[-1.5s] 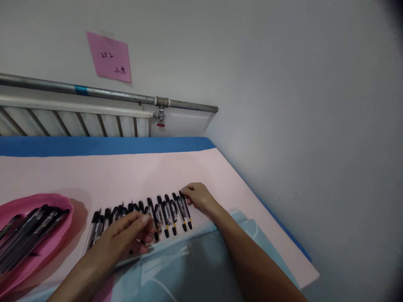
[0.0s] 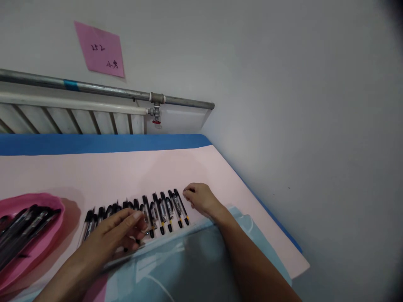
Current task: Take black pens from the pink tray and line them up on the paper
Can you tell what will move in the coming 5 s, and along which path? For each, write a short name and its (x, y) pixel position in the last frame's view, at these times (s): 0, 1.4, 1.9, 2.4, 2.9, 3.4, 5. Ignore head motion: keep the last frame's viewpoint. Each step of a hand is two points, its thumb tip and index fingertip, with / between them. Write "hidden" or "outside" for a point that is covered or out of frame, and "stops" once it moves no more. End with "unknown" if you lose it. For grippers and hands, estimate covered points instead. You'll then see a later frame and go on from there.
clear and black pen cap: hidden (193, 197) (186, 198) stops
left hand: (145, 210)/(147, 219) (138, 208)/(140, 215) (140, 210)/(141, 216) (140, 207)/(141, 215) (141, 210)/(140, 222) (140, 209)/(137, 225) (137, 211)/(136, 221)

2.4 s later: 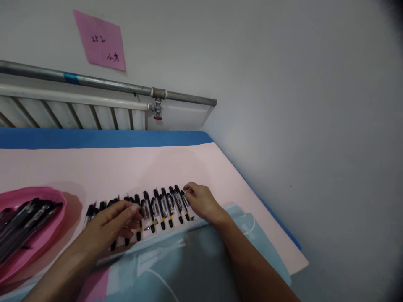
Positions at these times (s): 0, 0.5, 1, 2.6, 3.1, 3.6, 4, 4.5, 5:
left hand: (141, 203)/(142, 210) (141, 206)/(141, 217) (141, 205)/(138, 220) (138, 206)/(137, 217) (121, 194)/(120, 199) (119, 186)/(118, 193) (108, 182)/(112, 184) (31, 210)/(23, 223) (62, 189)/(65, 195)
right hand: (188, 193)/(182, 190) (190, 188)/(183, 188) (188, 188)/(182, 188) (188, 188)/(182, 187) (193, 179)/(187, 178) (195, 172)/(190, 170) (195, 168)/(192, 167) (192, 170)/(188, 169) (188, 169)/(184, 168)

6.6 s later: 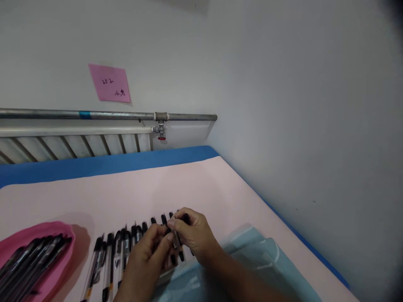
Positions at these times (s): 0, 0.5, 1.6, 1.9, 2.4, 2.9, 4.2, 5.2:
black gel pen: (162, 237) (163, 242) (160, 258) (160, 259) (160, 261) (159, 264) (159, 264) (166, 263)
clear and black pen cap: (186, 218) (187, 217) (187, 219) (188, 217) (196, 208) (205, 201) (180, 219) (181, 223)
left hand: (175, 232)/(174, 241) (173, 229)/(176, 253) (172, 229)/(175, 247) (172, 229)/(174, 248) (174, 231)/(177, 243) (174, 232)/(176, 245) (170, 231)/(170, 235) (174, 237)/(176, 246)
right hand: (170, 221)/(175, 225) (169, 219)/(175, 222) (171, 220)/(169, 221) (170, 220)/(172, 221) (180, 208)/(181, 210) (190, 198)/(192, 200) (171, 225)/(169, 227) (165, 228)/(168, 229)

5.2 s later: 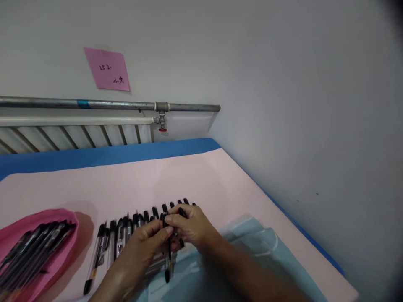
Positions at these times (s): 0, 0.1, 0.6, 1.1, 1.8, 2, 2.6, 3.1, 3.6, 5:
black gel pen: (167, 249) (169, 245) (209, 207) (204, 214) stops
clear and black pen cap: (182, 212) (184, 209) (216, 185) (206, 190) (204, 193) (205, 195) (203, 196) (212, 208) (213, 214) (200, 208)
left hand: (175, 225)/(177, 234) (175, 225)/(178, 234) (171, 220)/(171, 222) (170, 220)/(172, 225) (170, 221)/(171, 224) (171, 221)/(172, 225) (169, 223)/(171, 228) (168, 221)/(171, 223) (169, 222)/(170, 222) (135, 212)/(134, 214)
right hand: (165, 216)/(168, 217) (171, 211)/(174, 212) (206, 188)/(211, 191) (197, 195)/(201, 197) (200, 197)/(198, 201) (201, 198)/(196, 198) (199, 197)/(194, 197) (213, 208)/(210, 212) (216, 218)/(213, 221) (210, 202)/(203, 203)

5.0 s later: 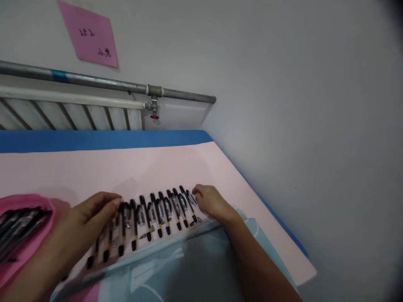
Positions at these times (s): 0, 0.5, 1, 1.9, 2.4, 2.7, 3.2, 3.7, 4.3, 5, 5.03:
black gel pen: hidden hidden (25, 223) (151, 226) (150, 221) (153, 223) (151, 229) (151, 232) stops
clear and black pen cap: hidden hidden (34, 196) (180, 190) (181, 199) (181, 198) (181, 198) (181, 198) (185, 198) (208, 184) (209, 184)
left hand: (124, 200)/(123, 201) (39, 209)/(33, 224) (55, 198)/(49, 208) (162, 218)/(157, 226) (161, 214)/(160, 219) (165, 212)/(160, 230) (164, 210)/(163, 224) (164, 210)/(164, 224) (164, 211)/(166, 223) (168, 216)/(167, 227) (167, 215)/(166, 226)
right hand: (201, 193)/(194, 193) (194, 187)/(191, 189) (195, 186)/(189, 189) (188, 182)/(183, 183) (163, 200)/(169, 201) (165, 202)/(169, 203) (165, 201)/(166, 201) (165, 200)/(166, 196) (167, 201)/(166, 199) (197, 176)/(197, 178) (194, 178)/(195, 180)

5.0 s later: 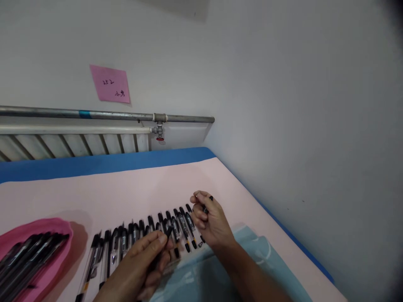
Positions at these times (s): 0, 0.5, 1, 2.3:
black gel pen: (159, 253) (160, 258) (153, 263) (210, 226)
left hand: (171, 234)/(171, 246) (172, 237)/(171, 253) (167, 230)/(166, 241) (158, 230)/(160, 230)

